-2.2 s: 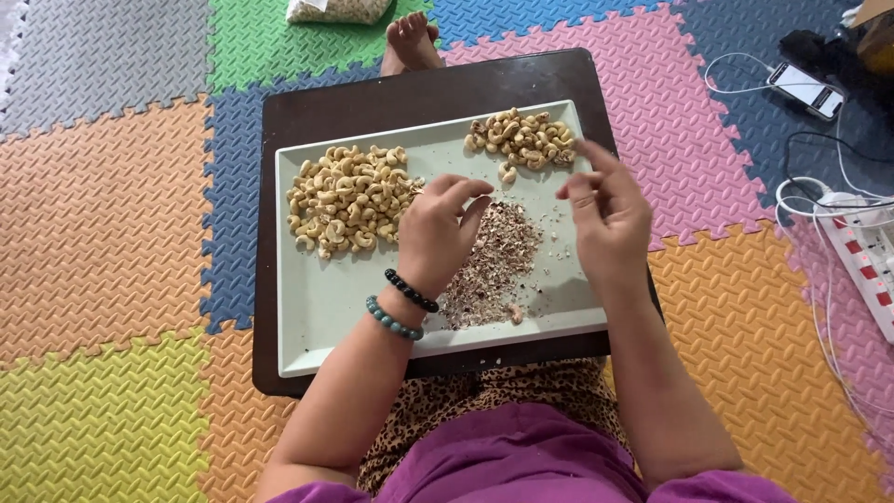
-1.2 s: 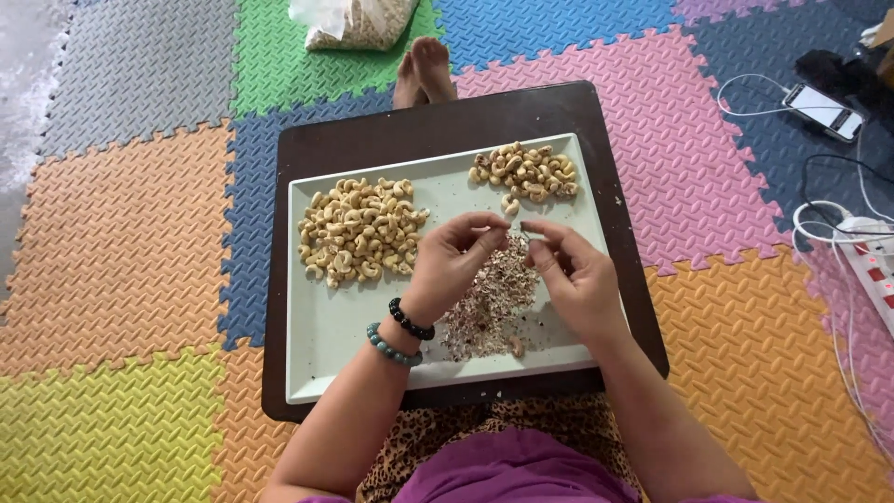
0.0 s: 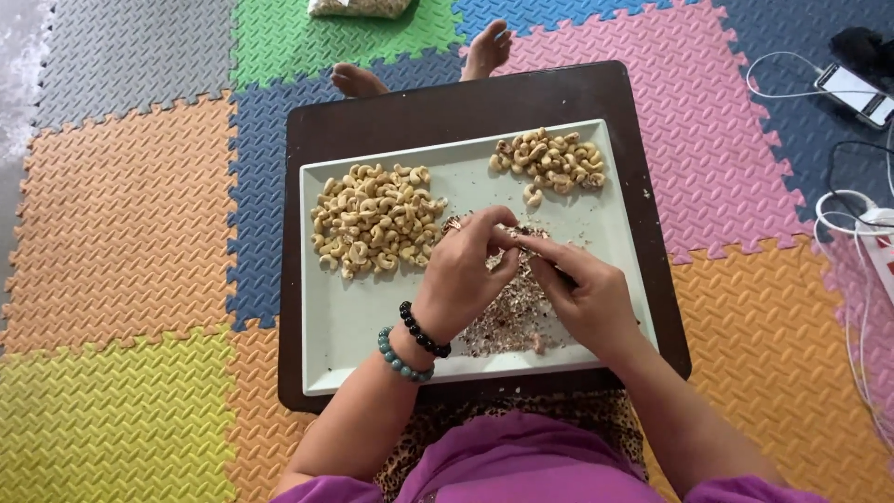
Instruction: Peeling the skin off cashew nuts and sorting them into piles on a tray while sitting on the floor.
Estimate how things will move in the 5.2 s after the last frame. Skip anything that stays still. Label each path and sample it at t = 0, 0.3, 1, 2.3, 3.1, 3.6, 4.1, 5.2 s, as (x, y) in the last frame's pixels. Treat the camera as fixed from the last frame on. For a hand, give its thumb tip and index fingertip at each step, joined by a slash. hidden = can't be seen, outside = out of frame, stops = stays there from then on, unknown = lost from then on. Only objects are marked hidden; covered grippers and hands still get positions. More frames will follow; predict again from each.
small black-handled knife: (562, 272) (564, 281) (537, 195) (580, 269) (574, 270) (570, 278) (569, 275) (568, 270)
cashew nut: (513, 233) (511, 241) (453, 231) hidden hidden hidden hidden hidden
left hand: (512, 249)/(514, 219) (514, 254)/(511, 215) (443, 226)/(446, 207) (525, 261)/(526, 230) stops
right hand: (536, 261)/(526, 236) (535, 261)/(526, 242) (540, 207)/(517, 160) (546, 251)/(541, 231) (538, 259)/(535, 232) (538, 256)/(528, 243) stops

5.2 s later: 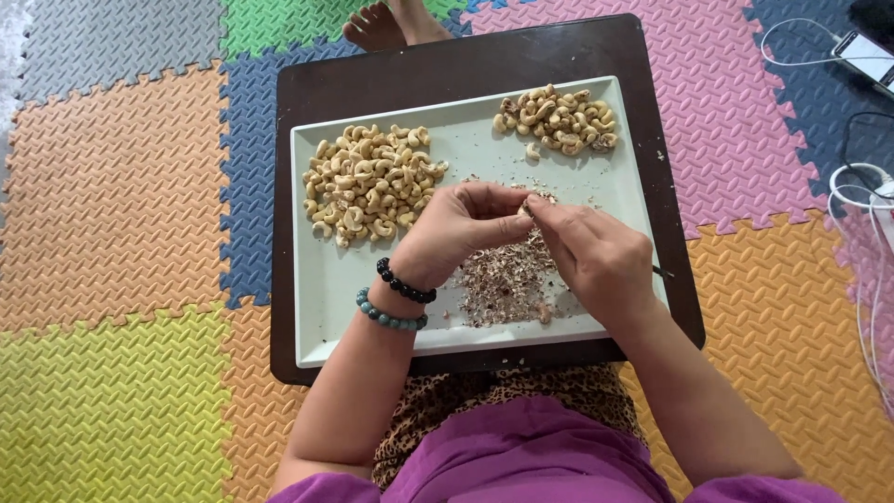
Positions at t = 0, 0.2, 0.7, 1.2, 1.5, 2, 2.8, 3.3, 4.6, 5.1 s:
left hand: (525, 227)/(523, 202) (527, 227)/(522, 196) (525, 231)/(521, 203) (526, 232)/(516, 202) (527, 234)/(518, 205) (529, 234)/(518, 205) (526, 233)/(519, 206) (525, 226)/(524, 203) (518, 218)/(520, 197) (508, 202)/(515, 196)

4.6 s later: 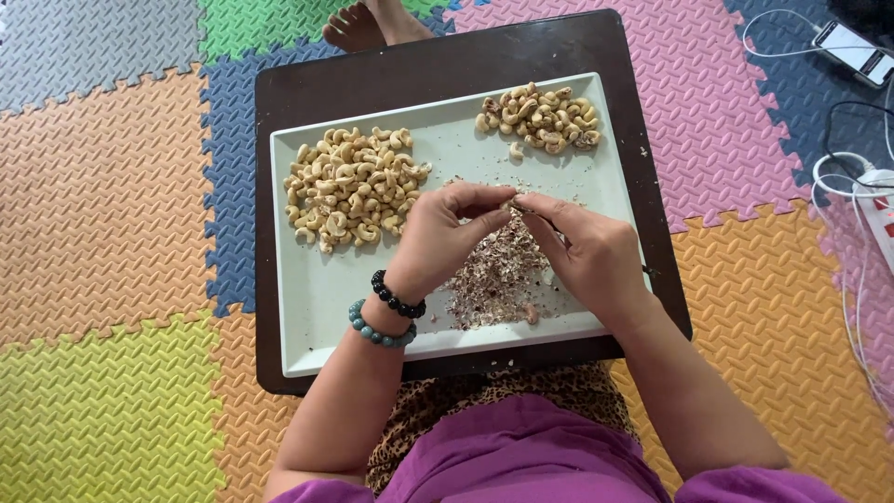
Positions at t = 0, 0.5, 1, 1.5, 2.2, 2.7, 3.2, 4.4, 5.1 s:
small black-handled knife: (557, 232) (557, 229) (575, 224) (626, 172) (607, 142) (573, 189) (558, 185) (563, 222) (566, 229)
cashew nut: hidden hidden hidden hidden (589, 147) (525, 191) (516, 190) stops
left hand: (506, 215)/(508, 194) (496, 198)/(503, 193) (495, 187)/(502, 203) (455, 172)/(459, 169) (498, 193)/(501, 179) (514, 199)/(520, 171) (501, 190)/(514, 172) (504, 200)/(512, 178) (502, 203)/(512, 183)
right hand: (527, 216)/(517, 198) (538, 212)/(521, 196) (545, 201)/(535, 169) (609, 168)/(607, 123) (593, 160)/(590, 99) (536, 203)/(559, 125) (552, 186)/(539, 154) (527, 207)/(518, 179) (530, 210)/(519, 189)

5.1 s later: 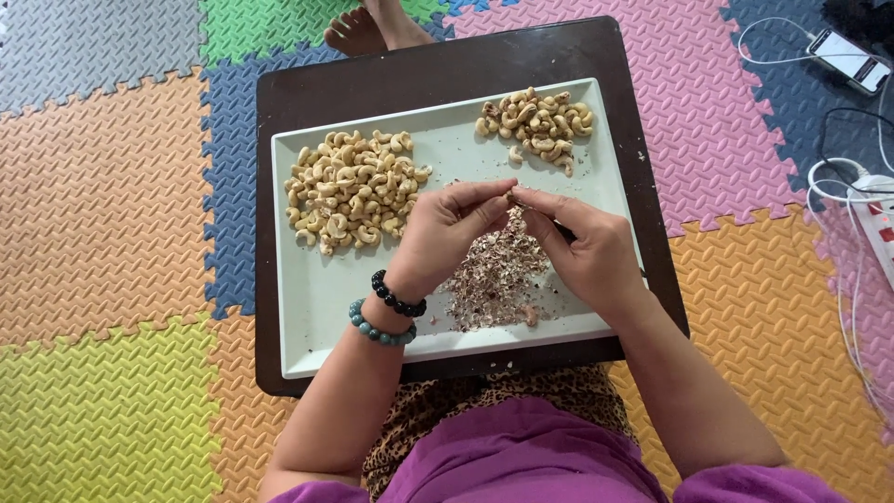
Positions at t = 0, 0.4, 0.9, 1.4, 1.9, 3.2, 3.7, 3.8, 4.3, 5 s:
small black-handled knife: (562, 229) (557, 229) (561, 226) (562, 225) (563, 225) (557, 208) (555, 207) (555, 207) (558, 215) (565, 229)
right hand: (526, 210)/(515, 190) (527, 208)/(514, 190) (522, 208)/(513, 180) (527, 209)/(516, 188) (528, 210)/(520, 190) (535, 205)/(525, 174) (531, 206)/(521, 176) stops

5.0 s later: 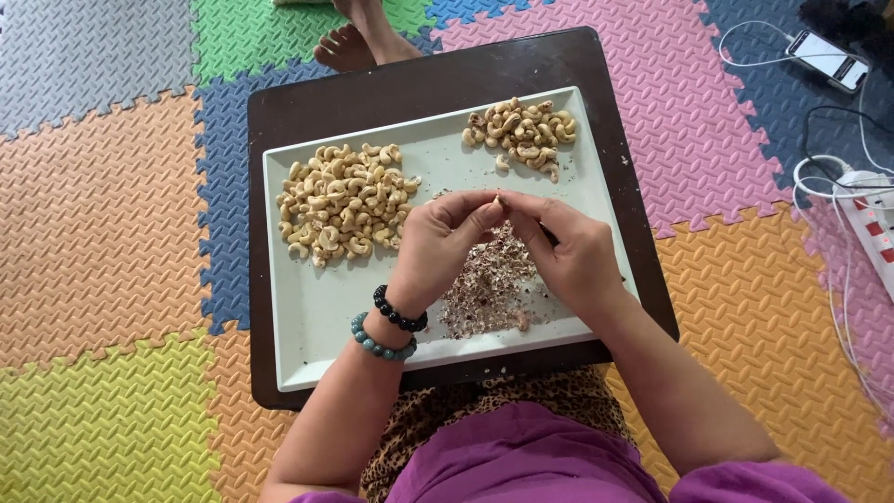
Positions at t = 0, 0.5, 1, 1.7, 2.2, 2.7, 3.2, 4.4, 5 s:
left hand: (496, 206)/(497, 194) (490, 200)/(500, 206) (487, 204)/(493, 190) (483, 201)/(489, 181) (488, 207)/(494, 186) (497, 212)/(494, 191) (497, 213)/(496, 189) (483, 198)/(494, 197) (485, 196)/(495, 213)

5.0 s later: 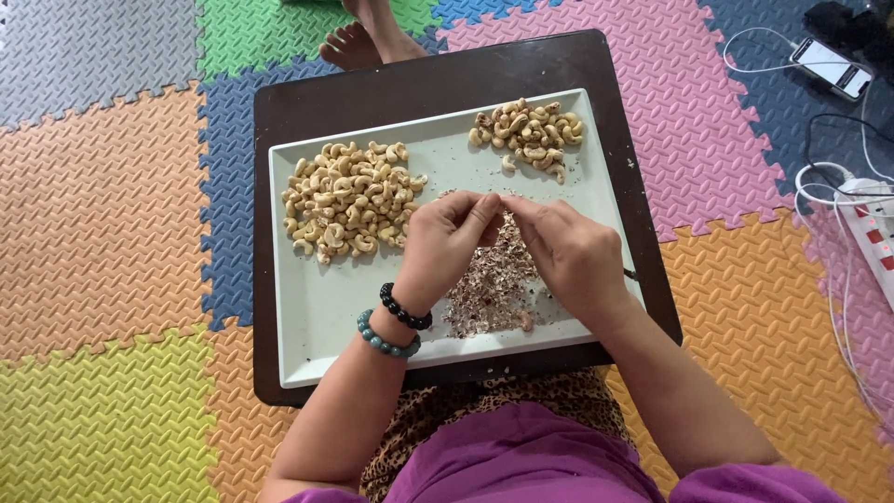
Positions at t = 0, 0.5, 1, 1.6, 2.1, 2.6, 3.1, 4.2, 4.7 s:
small black-handled knife: (559, 239) (559, 231) (565, 186) (570, 147) (529, 195) (544, 212) (547, 219) (563, 206) (545, 216)
cashew nut: (499, 203) (503, 201) (493, 199) (438, 203) hidden hidden hidden hidden hidden
cashew nut: hidden hidden hidden (556, 152) (493, 188) (491, 184) (494, 186) (501, 198) (494, 188)
left hand: (493, 195)/(502, 212) (489, 192)/(501, 203) (484, 192)/(491, 202) (420, 167)/(427, 159) (492, 191)/(494, 174) (486, 192)/(489, 168) (490, 195)/(490, 171) (501, 209)/(501, 183) (500, 207)/(492, 172)
right hand: (521, 213)/(506, 198) (524, 210)/(508, 191) (540, 206)/(527, 190) (558, 162)/(546, 106) (502, 202)/(498, 156) (515, 201)/(506, 172) (515, 205)/(507, 184) (545, 179)/(532, 165) (507, 209)/(505, 184)

